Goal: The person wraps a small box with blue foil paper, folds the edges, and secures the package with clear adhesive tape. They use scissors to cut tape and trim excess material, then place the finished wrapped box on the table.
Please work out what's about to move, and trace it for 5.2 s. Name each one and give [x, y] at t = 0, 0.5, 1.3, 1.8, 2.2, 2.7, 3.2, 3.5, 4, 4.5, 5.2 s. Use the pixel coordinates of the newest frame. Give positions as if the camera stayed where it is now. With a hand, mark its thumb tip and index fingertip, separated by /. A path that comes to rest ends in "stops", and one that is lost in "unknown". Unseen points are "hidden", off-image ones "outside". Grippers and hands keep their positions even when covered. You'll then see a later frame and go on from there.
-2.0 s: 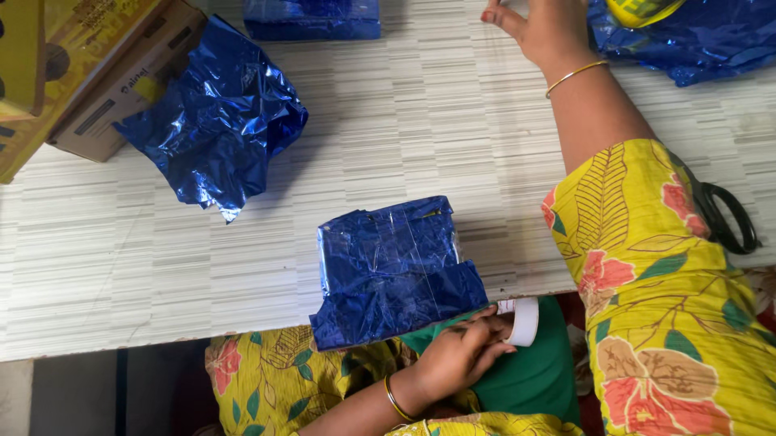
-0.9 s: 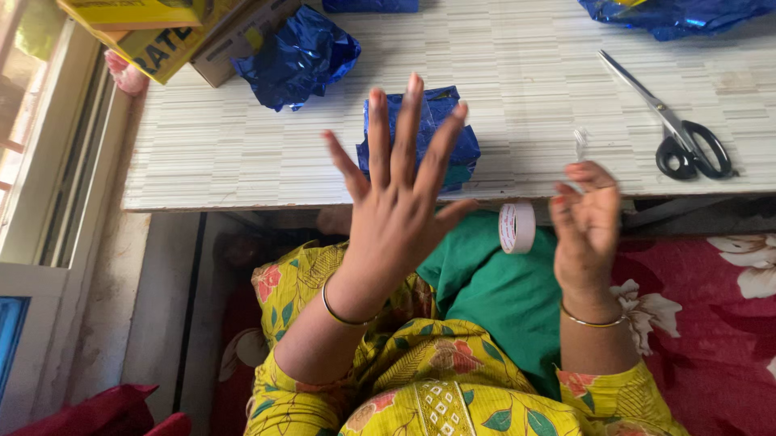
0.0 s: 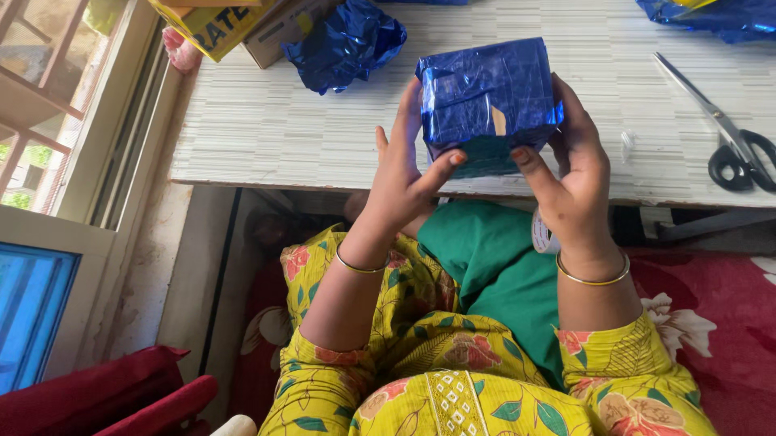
small box wrapped in blue foil: [487, 104] [467, 130] [465, 127] [465, 127] [462, 121] [463, 126] [465, 103] [460, 97] [428, 87] [426, 71] [426, 71]
left hand: [463, 159]/[411, 83] [441, 166]/[392, 109] [440, 160]/[417, 142] [429, 138]/[417, 145] [423, 135]/[415, 134] [423, 140]/[362, 97] [525, 144]/[481, 79] [479, 134]/[463, 78] [442, 121]/[377, 27] [476, 114]/[403, 9] [570, 23]/outside
right hand: [517, 154]/[557, 90] [496, 169]/[540, 123] [510, 147]/[517, 142] [511, 127]/[522, 132] [513, 127]/[541, 100] [528, 129]/[547, 79] [636, 4]/outside [584, 21]/[591, 1] [591, 12]/outside [579, 7]/outside outside

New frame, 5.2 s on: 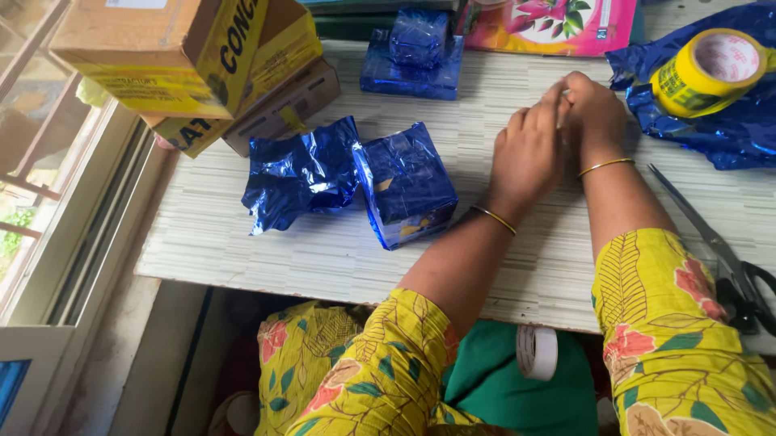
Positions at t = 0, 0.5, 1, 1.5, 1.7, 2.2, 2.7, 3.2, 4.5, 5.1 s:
black-handled scissors: [725, 254] [725, 254] [725, 254] [725, 254] [725, 254] [725, 254] [725, 254] [725, 254] [725, 254] [714, 273]
left hand: [555, 126]/[546, 77] [513, 117]/[502, 69] [517, 125]/[504, 73] [518, 125]/[505, 70] [518, 125]/[505, 72] [517, 125]/[507, 72] [519, 129]/[508, 71] [520, 127]/[510, 73] [587, 119]/[584, 112] [585, 116]/[582, 107]
right hand: [550, 90]/[557, 91] [558, 80]/[562, 68] [544, 81]/[548, 81] [556, 72]/[548, 70] [554, 78]/[546, 79] [550, 77]/[548, 71] [555, 74]/[551, 73] [557, 77]/[563, 72] [734, 237]/[743, 221] [747, 321]/[771, 231]

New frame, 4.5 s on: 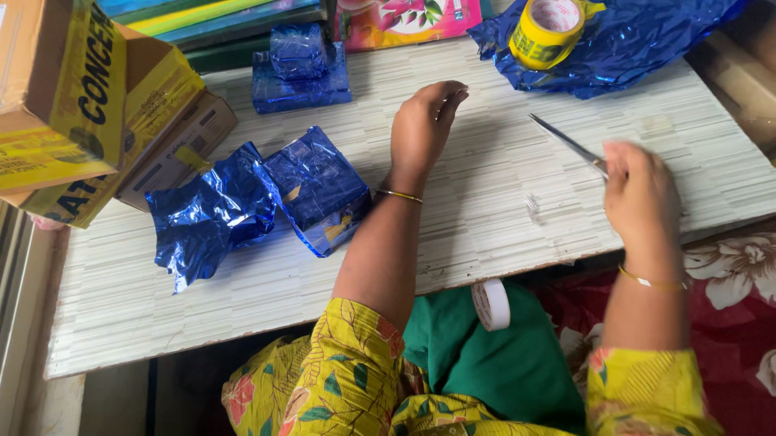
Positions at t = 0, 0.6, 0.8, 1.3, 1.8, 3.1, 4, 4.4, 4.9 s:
black-handled scissors: [597, 162] [607, 190] [590, 166] [511, 132] [519, 110] [540, 103] stops
strip of clear tape: [462, 97] [457, 93] [459, 93] [461, 98] [470, 87] [285, 307] [259, 232] [282, 206] [298, 184]
left hand: [466, 91]/[462, 86] [463, 89]/[459, 82] [463, 88]/[460, 82] [462, 90]/[460, 86] [475, 79]/[474, 72] [306, 316]/[274, 295] [247, 264]/[259, 268] [252, 230]/[267, 240] [280, 209]/[290, 224]
right hand: [609, 155]/[611, 140] [643, 220]/[634, 143] [607, 207]/[605, 131] [530, 173]/[519, 85] [546, 140]/[520, 123] [297, 311]/[289, 301] [266, 203]/[258, 192] [293, 174]/[291, 163] [310, 158]/[310, 144]

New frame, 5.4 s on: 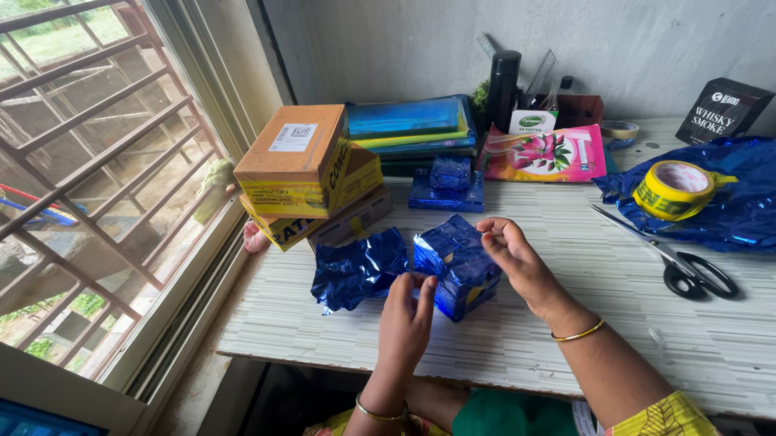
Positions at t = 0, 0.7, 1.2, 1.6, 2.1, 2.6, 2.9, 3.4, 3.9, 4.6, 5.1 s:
left hand: [438, 285]/[427, 291] [436, 287]/[422, 280] [453, 296]/[456, 274] [574, 304]/[581, 257] [535, 262]/[533, 229] [539, 261]/[537, 230] [535, 261]/[535, 229] [531, 259]/[533, 230] [534, 261]/[535, 231] stops
right hand: [485, 243]/[479, 229] [487, 248]/[475, 240] [580, 217]/[567, 212] [587, 256]/[583, 250] [564, 254]/[567, 251] [567, 258]/[565, 255] [569, 254]/[568, 254] [575, 255]/[570, 251] [571, 254]/[565, 251] stops

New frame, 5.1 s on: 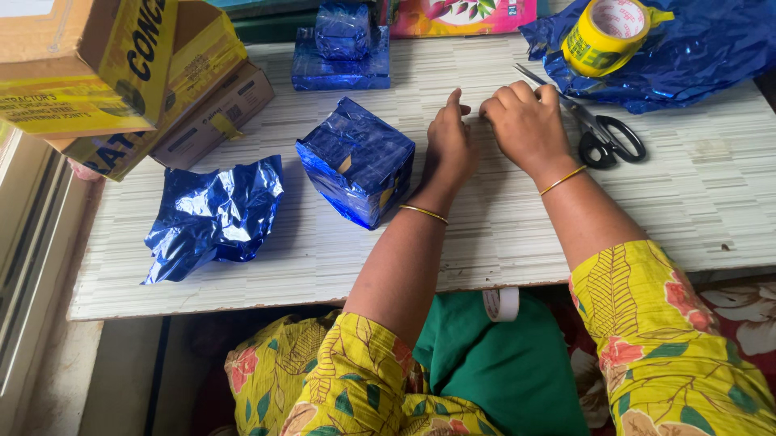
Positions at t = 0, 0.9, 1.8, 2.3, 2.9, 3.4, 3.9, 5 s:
black-handled scissors: [589, 122] [585, 121] [592, 171] [565, 148] [584, 160] stops
strip of clear tape: hidden [502, 137] [518, 143] [507, 151] [377, 309] [337, 227] [309, 238] [336, 171]
left hand: [462, 130]/[458, 91] [502, 136]/[502, 130] [515, 140]/[520, 134] [507, 151]/[514, 141] [378, 312]/[335, 236] [340, 239]/[341, 236] [313, 247]/[311, 214] [334, 194]/[342, 194]
right hand: [492, 113]/[486, 115] [608, 159]/[603, 136] [621, 220]/[620, 165] [586, 174]/[591, 143] [409, 291]/[400, 246] [313, 214]/[322, 201] [302, 233]/[302, 224] [335, 150]/[343, 143]

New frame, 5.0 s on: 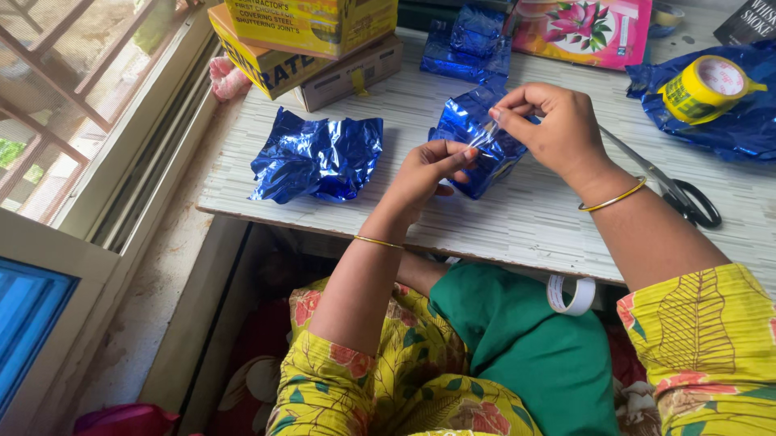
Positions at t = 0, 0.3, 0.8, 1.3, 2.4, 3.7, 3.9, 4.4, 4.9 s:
left hand: [472, 153]/[471, 158] [469, 147]/[472, 154] [465, 145]/[472, 156] [482, 151]/[436, 99] [589, 161]/[624, 123] [564, 164]/[588, 133] [570, 166]/[589, 133] [564, 161]/[586, 131] [583, 177]/[591, 156]
right hand: [497, 113]/[501, 110] [495, 121]/[504, 113] [504, 108]/[522, 75] [474, 122]/[512, 77] [604, 165]/[601, 150] [596, 171]/[599, 161] [598, 172]/[601, 163] [604, 170]/[607, 164] [607, 170]/[606, 164]

